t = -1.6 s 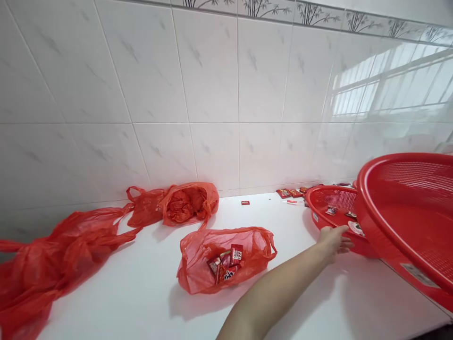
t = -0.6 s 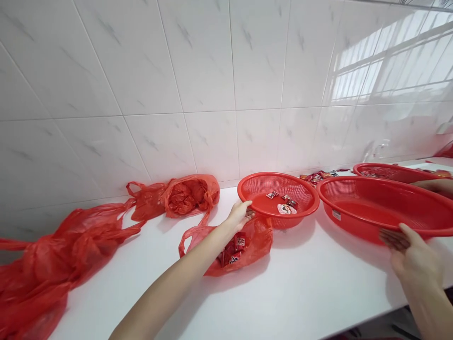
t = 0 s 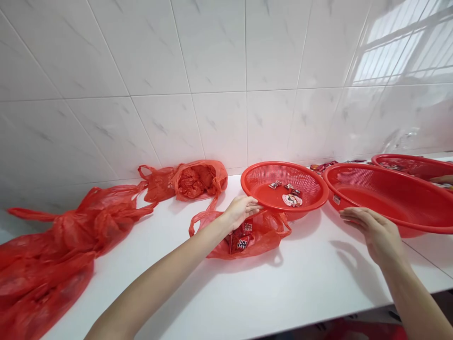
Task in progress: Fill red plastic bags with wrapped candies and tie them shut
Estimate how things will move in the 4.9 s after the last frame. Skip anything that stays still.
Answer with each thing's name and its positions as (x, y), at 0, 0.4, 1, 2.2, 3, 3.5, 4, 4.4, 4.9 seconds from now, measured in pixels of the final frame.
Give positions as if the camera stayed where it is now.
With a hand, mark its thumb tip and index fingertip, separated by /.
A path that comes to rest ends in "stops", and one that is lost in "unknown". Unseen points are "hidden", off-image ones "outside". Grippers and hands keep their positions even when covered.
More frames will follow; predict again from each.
red plastic bag with candies: (242, 234) (242, 234) (235, 230) stops
red candy packet with black character: (242, 245) (242, 245) (242, 245) (243, 225) (241, 222) stops
left hand: (257, 201)/(258, 199) (247, 219)/(252, 216) (231, 246)/(240, 227) (240, 222)/(242, 221) (241, 224)/(246, 229) (246, 234)/(246, 235) (244, 232)/(244, 241) (240, 225)/(247, 231) (239, 224)/(243, 238)
right hand: (350, 208)/(346, 211) (273, 214)/(272, 220) (256, 227)/(249, 229) (240, 230)/(241, 222) (243, 220)/(245, 217) (244, 219)/(249, 215) (242, 218)/(245, 228) (241, 222)/(245, 229) (242, 218)/(245, 230)

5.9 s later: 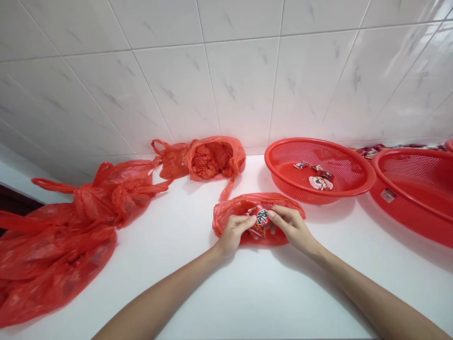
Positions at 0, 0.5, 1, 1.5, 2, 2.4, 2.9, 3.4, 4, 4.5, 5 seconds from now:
red candy packet with black character: (261, 218) (259, 213) (256, 215) (255, 221) (255, 222) (267, 203) (262, 209) (261, 207) (259, 208) stops
left hand: (259, 215)/(265, 230) (257, 212)/(262, 229) (255, 213)/(260, 212) (254, 210)/(260, 221) (254, 209)/(257, 224) (251, 216)/(254, 207) (255, 224)/(260, 213) (251, 216)/(258, 211) (249, 217)/(255, 208) (256, 213)/(258, 219) (257, 213)/(255, 221)
right hand: (266, 211)/(271, 227) (262, 219)/(268, 223) (262, 219)/(262, 226) (261, 223)/(262, 231) (259, 222)/(260, 230) (272, 202)/(270, 211) (266, 208)/(266, 217) (268, 209)/(265, 198) (258, 223)/(260, 227) (262, 219)/(267, 227) (264, 222)/(267, 232)

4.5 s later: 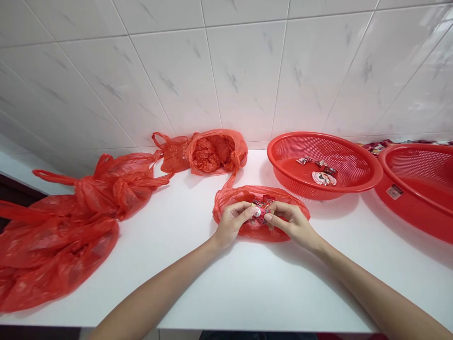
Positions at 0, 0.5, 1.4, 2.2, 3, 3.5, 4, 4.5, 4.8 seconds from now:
left hand: (258, 207)/(259, 214) (259, 208)/(257, 216) (262, 210)/(254, 221) (258, 208)/(254, 220) (250, 220)/(252, 205) (256, 219)/(254, 198) (249, 217)/(258, 204) (252, 211)/(252, 208) (254, 211)/(252, 207)
right hand: (264, 214)/(269, 222) (266, 217)/(269, 227) (262, 232)/(260, 237) (263, 222)/(262, 229) (272, 216)/(275, 205) (263, 219)/(259, 201) (260, 226)/(250, 208) (264, 215)/(258, 211) (261, 214)/(258, 214)

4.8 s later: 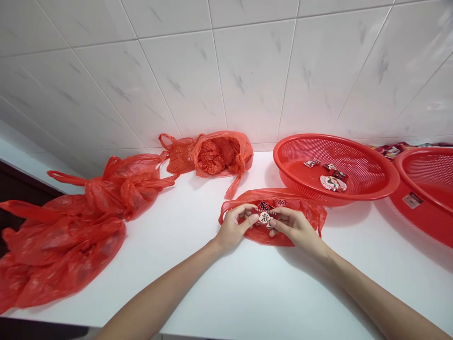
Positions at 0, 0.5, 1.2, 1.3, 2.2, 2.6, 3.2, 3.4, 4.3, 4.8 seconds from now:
left hand: (259, 216)/(258, 212) (260, 215)/(255, 224) (258, 213)/(254, 227) (258, 214)/(254, 227) (260, 217)/(253, 232) (263, 220)/(254, 235) (261, 217)/(252, 233) (261, 218)/(253, 233) (264, 221)/(249, 236) (265, 220)/(253, 237)
right hand: (267, 221)/(264, 220) (268, 221)/(265, 221) (271, 215)/(268, 225) (271, 216)/(268, 225) (270, 222)/(268, 232) (270, 222)/(270, 234) (269, 222)/(271, 235) (273, 217)/(271, 228) (270, 222)/(271, 234) (272, 220)/(269, 229)

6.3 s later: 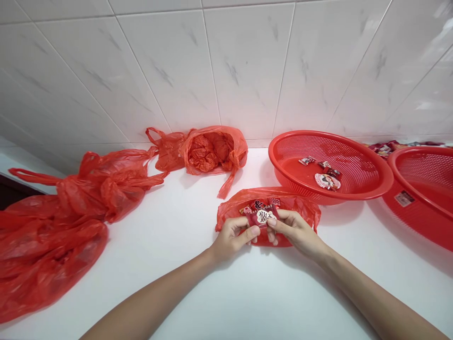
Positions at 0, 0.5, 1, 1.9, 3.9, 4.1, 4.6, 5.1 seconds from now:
red plastic bag with candies: (268, 215) (268, 215) (268, 215) (268, 215) (254, 210) (254, 208) (255, 217) (249, 263)
dark red candy packet with white label: (262, 217) (263, 217) (263, 218) (261, 218) (240, 214) (240, 214) (240, 214) hidden
left hand: (261, 227)/(256, 240) (259, 225)/(249, 238) (262, 226)/(267, 238) (253, 220)/(257, 215) outside outside (198, 218)/(198, 188) (155, 123)/(157, 113)
right hand: (268, 220)/(266, 232) (265, 220)/(268, 236) (267, 220)/(269, 234) (271, 216)/(267, 206) (301, 227)/(293, 209) (303, 226)/(295, 211) (309, 226)/(305, 217) (404, 109)/(433, 85)

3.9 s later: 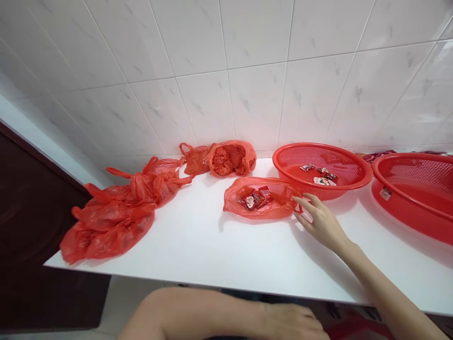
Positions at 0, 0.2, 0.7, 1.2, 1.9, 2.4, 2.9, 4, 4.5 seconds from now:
red plastic bag with candies: (260, 199) (261, 199) (260, 198) (252, 194) (265, 182) (262, 198) (268, 179) (264, 191) (258, 185)
left hand: outside outside (220, 199)/(220, 180) (217, 133)/(218, 130) (270, 138)/(266, 109) (255, 139)/(247, 121) (225, 150)/(220, 137) (236, 159)/(228, 170) (229, 162)/(225, 169)
right hand: (297, 210)/(291, 199) (299, 211)/(293, 202) (296, 200)/(295, 197) (307, 125)/(318, 117) (278, 128)/(272, 120) (281, 155)/(270, 163) (299, 143)/(289, 150) unknown

